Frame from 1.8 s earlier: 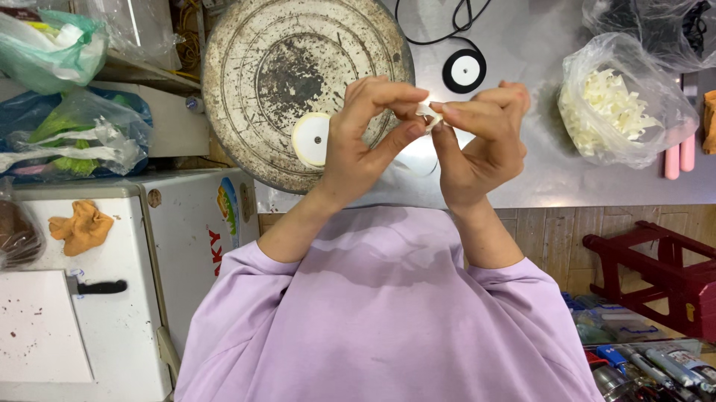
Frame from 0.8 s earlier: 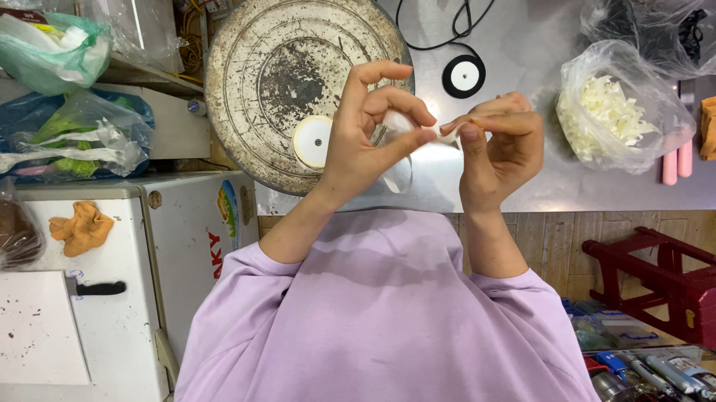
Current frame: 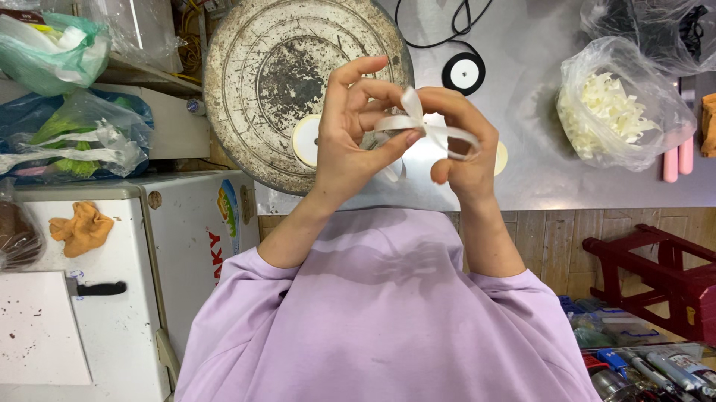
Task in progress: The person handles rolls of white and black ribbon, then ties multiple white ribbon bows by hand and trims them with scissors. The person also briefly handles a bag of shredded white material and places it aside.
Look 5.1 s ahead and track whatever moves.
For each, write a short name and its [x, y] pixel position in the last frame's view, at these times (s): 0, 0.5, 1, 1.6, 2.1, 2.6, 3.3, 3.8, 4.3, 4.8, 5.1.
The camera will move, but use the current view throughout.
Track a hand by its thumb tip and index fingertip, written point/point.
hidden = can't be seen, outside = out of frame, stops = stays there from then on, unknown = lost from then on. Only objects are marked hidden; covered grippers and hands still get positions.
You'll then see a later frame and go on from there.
white ribbon bow: [423, 124] [429, 125] [429, 116] [447, 132] [440, 135] [425, 136] [412, 118] [420, 119] [420, 115] [431, 133] [433, 131]
left hand: [416, 133]/[379, 62] [415, 132]/[398, 80] [410, 123]/[384, 71] [415, 148]/[386, 92] [388, 163]/[369, 107] [399, 136]/[415, 101] [390, 107]/[400, 95] [408, 107]/[397, 99] [405, 113]/[378, 103] [397, 140]/[366, 98] [397, 135]/[378, 98]
right hand: [432, 158]/[430, 92] [421, 137]/[431, 125] [455, 129]/[475, 88] [494, 87]/[494, 77] [483, 107]/[495, 98] [440, 112]/[461, 112] [433, 101]/[443, 96] [433, 99]/[444, 90] [443, 100]/[471, 124] [453, 109]/[490, 123] [454, 109]/[490, 114]

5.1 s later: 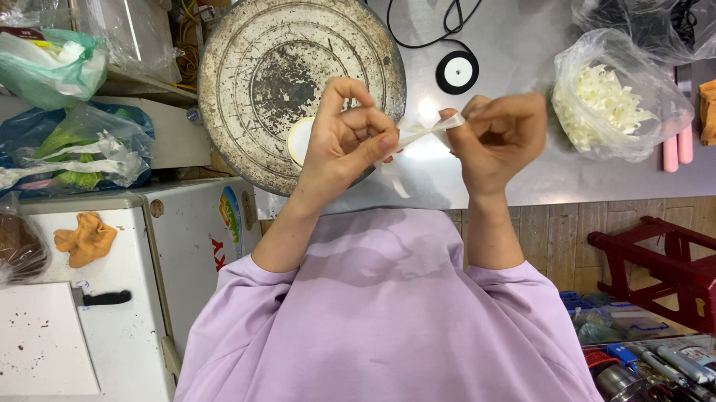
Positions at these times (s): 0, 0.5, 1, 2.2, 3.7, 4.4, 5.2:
white ribbon bow: [428, 131] [433, 118] [432, 120] [437, 116] [475, 153] [479, 122] [442, 120]
left hand: [392, 136]/[372, 100] [409, 120]/[413, 104] [407, 115]/[401, 105] [418, 122]/[390, 85] [445, 180]/[434, 160] [466, 149]/[467, 139] [442, 155]/[441, 144]
right hand: [449, 108]/[484, 112] [451, 104]/[464, 100] [450, 104]/[478, 95] [462, 107]/[491, 121] [508, 150]/[505, 141] outside outside

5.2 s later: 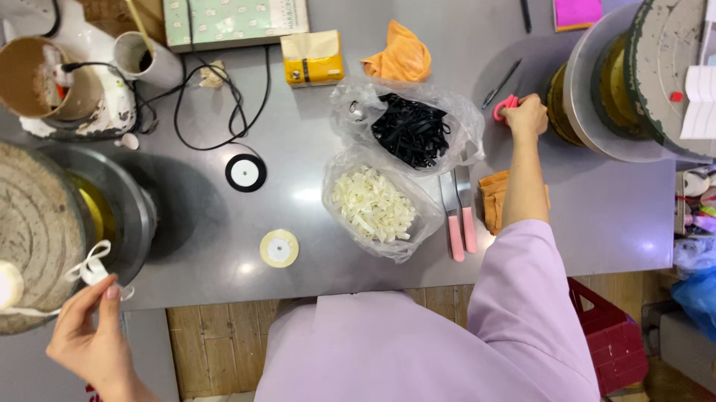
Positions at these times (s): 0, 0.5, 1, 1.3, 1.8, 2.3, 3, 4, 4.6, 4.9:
white ribbon bow: [91, 265] [76, 240] outside outside outside outside outside outside stops
pink-handled scissors: [507, 107] [489, 141] [317, 205] [140, 270] [27, 280] [57, 276] [37, 286] [231, 235] outside outside
clear plastic bag of black ribbons: [409, 127] [417, 117] outside stops
left hand: [117, 291]/[109, 282] [105, 265]/[92, 255] [22, 250]/outside outside outside outside outside outside outside outside
right hand: [499, 110]/[519, 102] [477, 140]/[500, 127] [421, 184]/[438, 158] [138, 306]/[137, 262] [27, 314]/[29, 277] [58, 302]/[55, 273] [36, 323]/[45, 284] [227, 251]/[242, 231] outside outside/[43, 233]

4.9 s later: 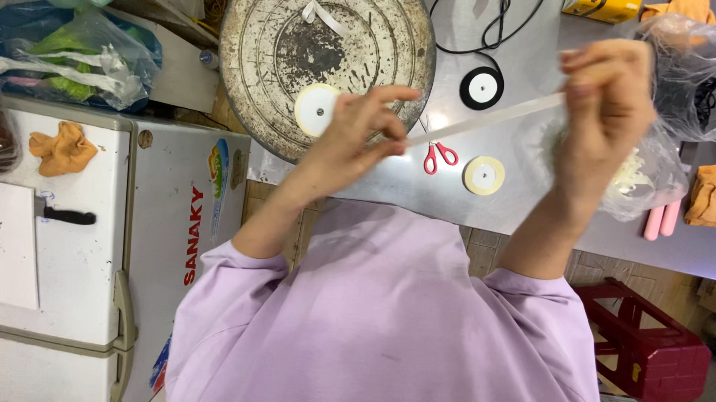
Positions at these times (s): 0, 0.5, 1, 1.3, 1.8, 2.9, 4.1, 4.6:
white ribbon bow: [475, 121] [447, 105] [452, 86] [389, 95] [477, 91] [442, 76] [434, 90] [428, 90]
left hand: [412, 148]/[419, 92] [326, 109]/[321, 42] [399, 82]/[385, 92] [423, 103]/[394, 106] [435, 87]/[426, 95] [425, 80]/[430, 65] [420, 101]/[416, 63] [416, 88]/[406, 56]
right hand: [577, 71]/[563, 90] [515, 73]/[512, 91] [515, 68]/[510, 85] [469, 102]/[459, 80] [536, 92]/[510, 98] [459, 85]/[452, 76] [446, 84]/[432, 82] [430, 92]/[450, 72]

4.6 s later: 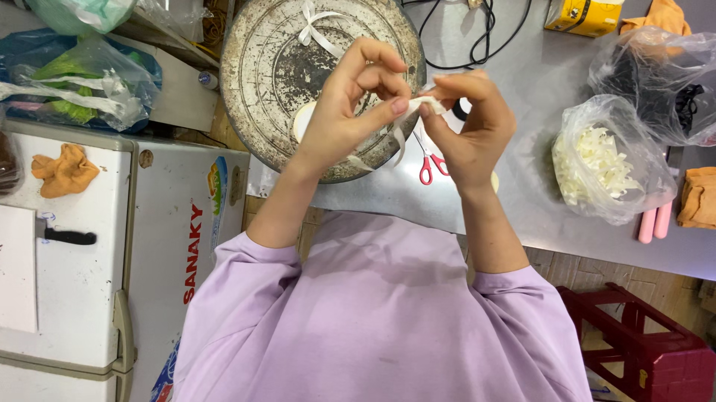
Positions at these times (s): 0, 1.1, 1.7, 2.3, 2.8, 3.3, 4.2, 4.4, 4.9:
white ribbon bow: [420, 104] [409, 95] [429, 109] [428, 116] [455, 108] [430, 126] [437, 125] [436, 128] [432, 133]
left hand: [407, 103]/[398, 73] [417, 105]/[393, 49] [418, 122]/[399, 75] [413, 123]/[396, 83] [414, 143]/[422, 88] [411, 113]/[417, 101] [420, 117]/[417, 110] [424, 124]/[421, 119] [408, 121]/[412, 116]
right hand: [422, 106]/[439, 87] [445, 100]/[458, 100] [419, 121]/[421, 97] [420, 126]/[428, 119] [453, 114]/[464, 116] [420, 129]/[442, 135] [459, 110]/[456, 102] [452, 104]/[435, 105] [457, 109]/[461, 99]

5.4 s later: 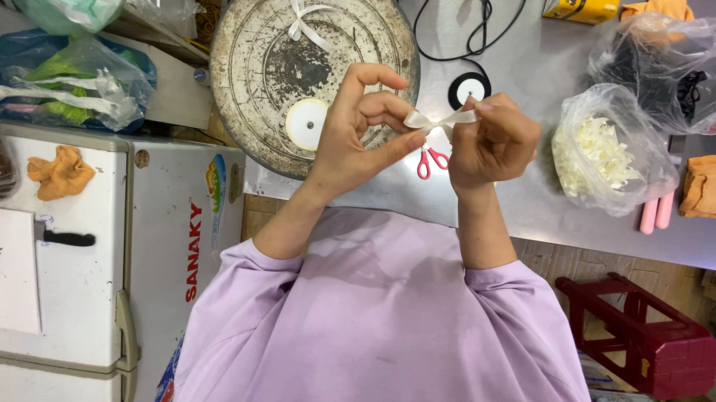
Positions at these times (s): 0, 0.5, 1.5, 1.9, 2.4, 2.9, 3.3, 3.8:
white ribbon bow: [436, 124] [436, 117] [421, 126] [422, 131] [421, 127] [441, 124] [441, 126] [425, 121]
left hand: [418, 136]/[398, 83] [404, 125]/[387, 90] [406, 117]/[408, 109] [404, 123]/[408, 110] [402, 121]/[385, 135] [417, 137]/[391, 91] [412, 141]/[383, 96] [410, 112]/[417, 93]
right hand: [473, 108]/[491, 108] [461, 91]/[484, 82] [432, 109]/[437, 97] [438, 115]/[443, 107] [444, 113]/[458, 110] [471, 111]/[494, 119] [466, 96]/[481, 117] [444, 109]/[456, 113]

